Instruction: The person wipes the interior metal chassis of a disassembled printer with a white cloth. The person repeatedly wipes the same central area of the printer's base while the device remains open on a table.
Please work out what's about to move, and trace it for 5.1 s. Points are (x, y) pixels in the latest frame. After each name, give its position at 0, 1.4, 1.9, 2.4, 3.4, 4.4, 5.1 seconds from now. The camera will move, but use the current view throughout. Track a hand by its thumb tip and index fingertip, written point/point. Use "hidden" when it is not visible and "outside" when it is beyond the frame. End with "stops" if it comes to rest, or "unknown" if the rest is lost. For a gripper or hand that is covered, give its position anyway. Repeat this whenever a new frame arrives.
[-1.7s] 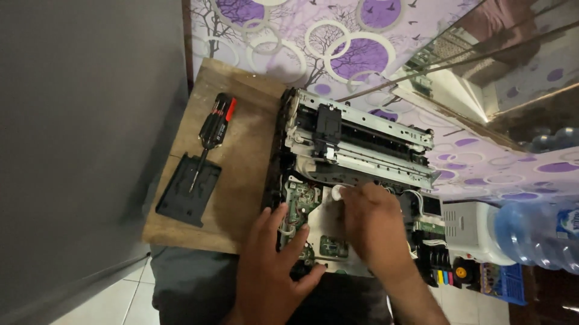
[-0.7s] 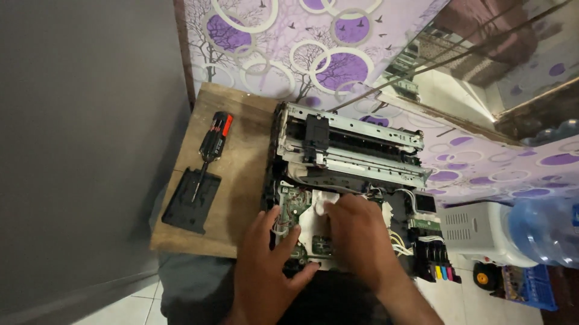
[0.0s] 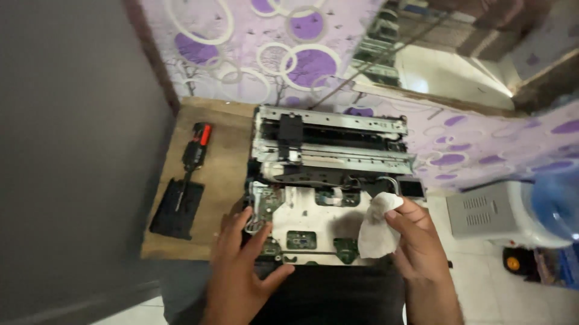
white cloth: (379, 226) (446, 256) (394, 296) (384, 284) (390, 281) (391, 284) (403, 260)
left hand: (290, 264)/(272, 220) (309, 267)/(296, 218) (373, 278)/(384, 213) (359, 272)/(377, 207) (382, 235)/(378, 189) (374, 251)/(378, 202) (365, 268)/(364, 210)
right hand: (388, 213)/(380, 201) (438, 251)/(430, 249) (393, 302)/(387, 257) (382, 290)/(376, 255) (389, 290)/(377, 255) (392, 290)/(377, 254) (400, 263)/(394, 243)

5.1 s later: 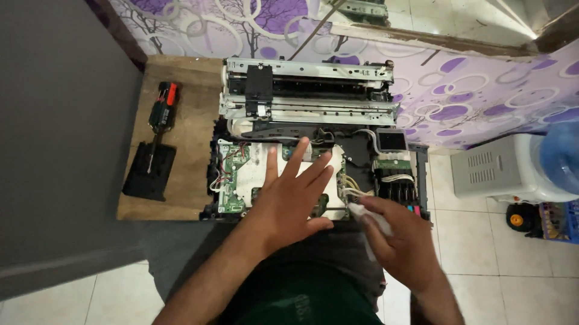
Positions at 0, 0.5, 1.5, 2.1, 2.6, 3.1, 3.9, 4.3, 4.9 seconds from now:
white cloth: (369, 217) (333, 216) (342, 216) (375, 222) (388, 227) (381, 223) (256, 211) (256, 213) (245, 209)
left hand: (332, 226)/(330, 167) (324, 226)/(328, 169) (325, 229)/(329, 168) (324, 232)/(328, 165) (254, 226)/(250, 194) (245, 222)/(240, 181) (248, 222)/(239, 192) (249, 222)/(242, 191) (248, 227)/(246, 190)
right hand: (365, 220)/(361, 200) (345, 228)/(335, 213) (355, 227)/(344, 214) (390, 213)/(387, 205) (405, 218)/(406, 204) (393, 211)/(384, 213) (266, 220)/(257, 214) (268, 220)/(259, 213) (257, 214)/(248, 210)

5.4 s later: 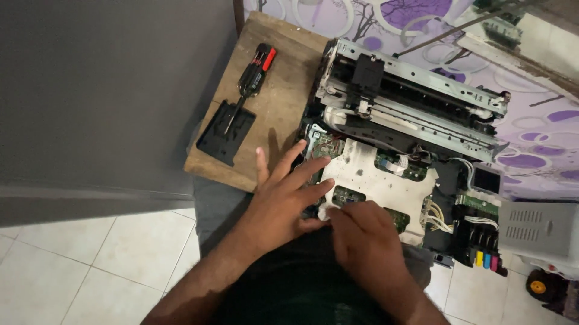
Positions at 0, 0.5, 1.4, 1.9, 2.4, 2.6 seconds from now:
white cloth: (325, 212) (325, 216) (398, 234) (401, 234) (321, 214) (323, 213)
left hand: (323, 226)/(332, 191) (322, 225)/(336, 188) (326, 226)/(332, 175) (325, 227)/(332, 174) (325, 227)/(330, 178) (325, 225)/(333, 175)
right hand: (337, 223)/(330, 212) (338, 223)/(329, 216) (407, 217)/(403, 208) (409, 216)/(403, 200) (333, 225)/(325, 216) (335, 224)/(327, 215)

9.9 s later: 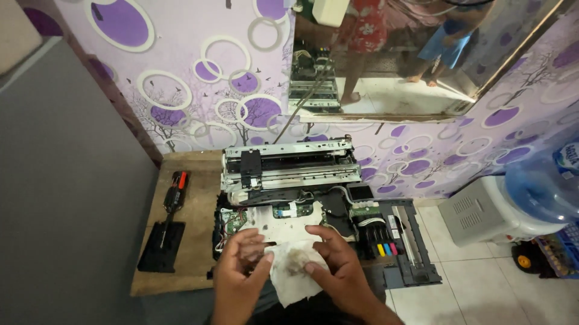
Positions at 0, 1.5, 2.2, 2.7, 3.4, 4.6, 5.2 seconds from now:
white cloth: (295, 271) (298, 279) (311, 260) (352, 242) (332, 232) (249, 223) (255, 209)
left hand: (269, 251)/(256, 227) (298, 281)/(296, 266) (297, 276)/(294, 270) (258, 253)/(252, 232) (256, 256)/(243, 231) (259, 267)/(225, 226) (257, 264)/(225, 226)
right hand: (304, 263)/(305, 230) (305, 275)/(305, 277) (317, 260)/(312, 252) (344, 235)/(340, 233) (331, 234)/(329, 220) (262, 242)/(259, 230) (266, 224)/(266, 217)

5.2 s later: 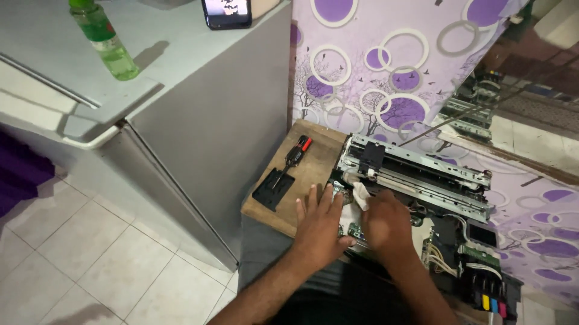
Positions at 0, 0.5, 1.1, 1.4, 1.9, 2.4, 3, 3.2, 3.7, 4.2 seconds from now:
white cloth: (361, 195) (352, 206) (355, 200) (357, 198) (358, 198) (358, 202) (364, 198) (366, 190) (357, 192) (397, 224)
left hand: (353, 240)/(339, 195) (355, 240)/(336, 193) (356, 239)/(338, 193) (358, 238)/(339, 193) (357, 238)/(340, 192) (357, 239)/(341, 194) (356, 240)/(345, 204) (356, 238)/(345, 204) (356, 240)/(341, 198) (353, 233)/(326, 165)
right hand: (366, 214)/(368, 207) (359, 225)/(361, 220) (361, 213)/(364, 212) (363, 213)/(366, 210) (366, 208)/(367, 206) (366, 213)/(366, 218) (371, 212)/(372, 214) (370, 203)/(372, 205) (361, 207)/(363, 207) (398, 230)/(390, 226)

